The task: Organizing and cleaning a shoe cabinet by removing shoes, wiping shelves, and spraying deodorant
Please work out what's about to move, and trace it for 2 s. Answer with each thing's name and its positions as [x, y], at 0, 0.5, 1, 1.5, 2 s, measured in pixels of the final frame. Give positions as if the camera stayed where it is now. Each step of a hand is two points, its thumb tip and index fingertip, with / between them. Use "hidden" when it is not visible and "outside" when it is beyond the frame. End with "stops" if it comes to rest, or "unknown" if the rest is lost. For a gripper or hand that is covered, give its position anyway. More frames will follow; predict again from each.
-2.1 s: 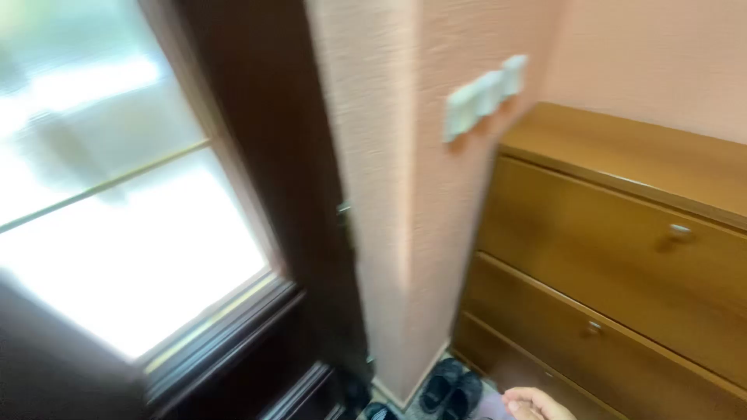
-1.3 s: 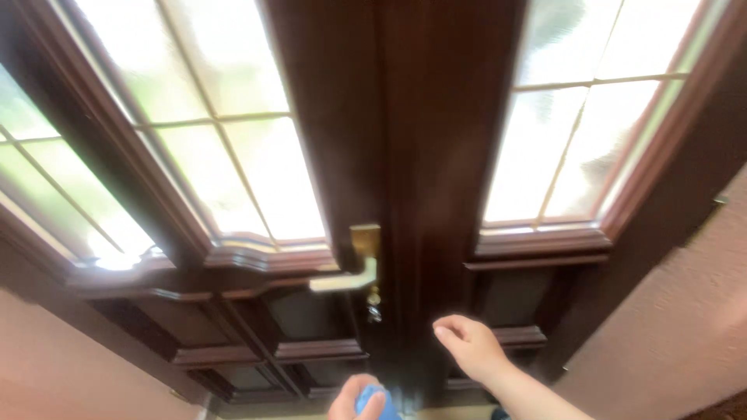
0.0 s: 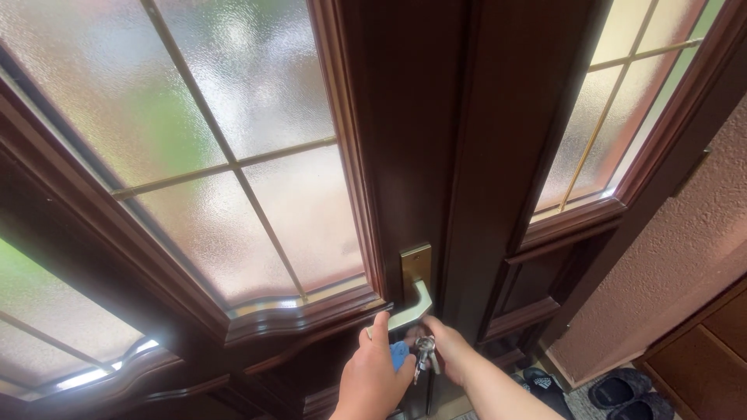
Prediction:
dark wooden door with glass panes: [239, 251] [239, 251] [239, 251] [229, 251] [209, 280]
bunch of keys: [425, 351] [424, 326] [429, 322] [422, 332] [443, 393]
blue cloth: [399, 355] [402, 358] [404, 358] [408, 371] outside
left hand: [411, 358]/[386, 314] [416, 362]/[384, 316] [417, 363]/[386, 318] [421, 370]/[388, 330] outside/[391, 382]
right hand: [422, 316]/[408, 333] [411, 322]/[414, 327] [420, 319]/[425, 329] [414, 333]/[421, 327] [495, 360]/[506, 323]

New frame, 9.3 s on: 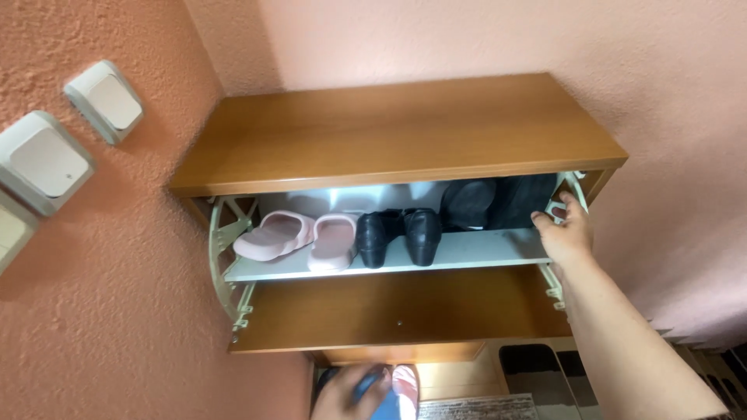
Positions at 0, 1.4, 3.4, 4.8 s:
blue cloth: [379, 399] hidden [277, 301] [272, 312]
black slipper: [467, 205] [492, 242] [510, 248] [580, 271]
black slipper: [522, 201] [550, 237] [555, 239] [607, 264]
left hand: [404, 362]/[396, 334] [517, 303]/[506, 274] [290, 325]/[286, 302] [628, 353]/[627, 356]
right hand: [531, 217]/[560, 197] [564, 283]/[568, 265] [555, 278]/[556, 281] [703, 324]/[670, 306]

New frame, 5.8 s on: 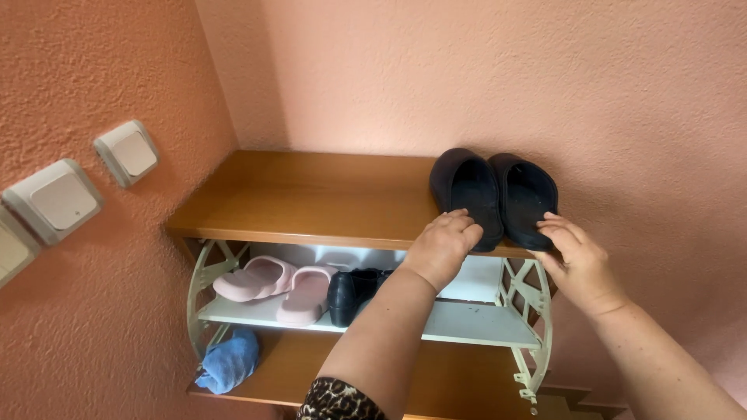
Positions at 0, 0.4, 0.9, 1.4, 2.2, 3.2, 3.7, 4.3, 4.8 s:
black heeled shoe: [345, 295] [345, 295] [345, 295] [360, 289] [316, 365] [353, 193] [361, 176] [362, 183] [362, 183]
black heeled shoe: [376, 281] [376, 281] [376, 281] [386, 295] [365, 363] [393, 196] [394, 178] [396, 185] [396, 185]
left hand: [464, 248]/[476, 236] [444, 258]/[454, 229] [346, 316]/[325, 271] [367, 317]/[351, 272] outside/[311, 389] [369, 235]/[344, 181] [374, 207]/[355, 164] [246, 292]/[243, 261] [250, 321]/[259, 305]
right hand: [537, 250]/[538, 233] [527, 265]/[545, 232] [396, 322]/[432, 283] [370, 320]/[402, 282] outside/[392, 372] [371, 240]/[412, 184] [373, 213]/[410, 169] [349, 299]/[366, 264] [310, 331]/[303, 313]

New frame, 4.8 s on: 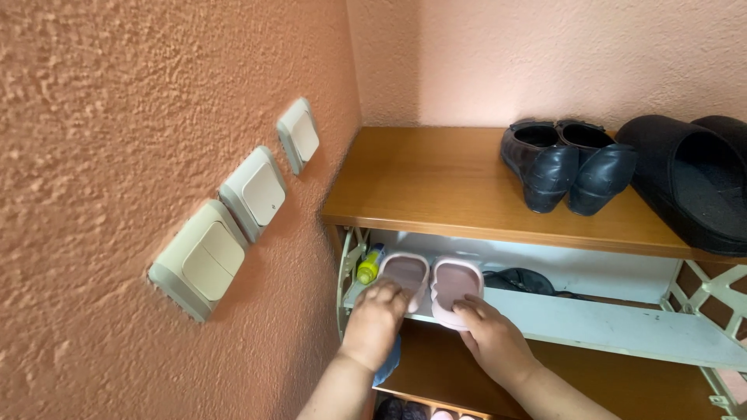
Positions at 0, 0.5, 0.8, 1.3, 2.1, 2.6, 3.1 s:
pink slide sandal: [402, 278] [402, 328] [374, 336] [362, 280] [378, 167] stops
pink slide sandal: [456, 289] [472, 334] [459, 343] [459, 288] [435, 163] stops
left hand: [400, 313]/[407, 297] outside/[417, 378] outside/[392, 411] [370, 376]/[384, 357] [391, 218]/[391, 194] [408, 274]/[406, 249] [477, 359]/[469, 336]
right hand: [464, 329]/[455, 309] [481, 390]/[469, 370] [467, 419]/[455, 394] [456, 369]/[450, 348] [435, 212]/[430, 184] [500, 262]/[498, 245] [527, 370]/[532, 347]

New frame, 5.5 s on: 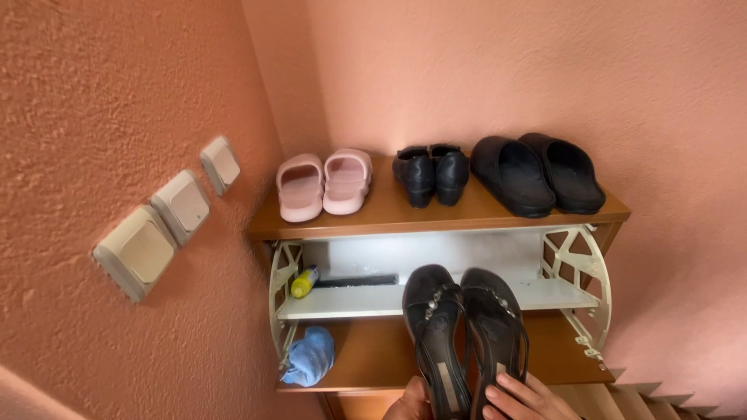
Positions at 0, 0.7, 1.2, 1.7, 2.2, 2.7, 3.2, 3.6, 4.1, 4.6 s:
dark strappy sandal: [435, 338] [489, 175] [516, 158] [522, 164] [511, 155] stops
dark strappy sandal: [496, 338] [552, 172] [565, 151] [567, 162] [554, 153] stops
left hand: outside/[454, 387] [522, 230]/[504, 226] [544, 184]/[520, 189] [550, 184]/[516, 183] [553, 235]/[531, 212] [473, 324]/[464, 312] [321, 311]/[317, 295] [323, 304]/[314, 281] [310, 300]/[320, 277] [324, 269]/[319, 245]
right hand: outside/[484, 405] [564, 230]/[548, 211] [578, 178]/[571, 162] [580, 206]/[579, 179] [600, 219]/[604, 198] [483, 302]/[475, 291] [387, 336]/[379, 324] [390, 338]/[385, 324] [378, 330]/[371, 315] [335, 321]/[342, 283]

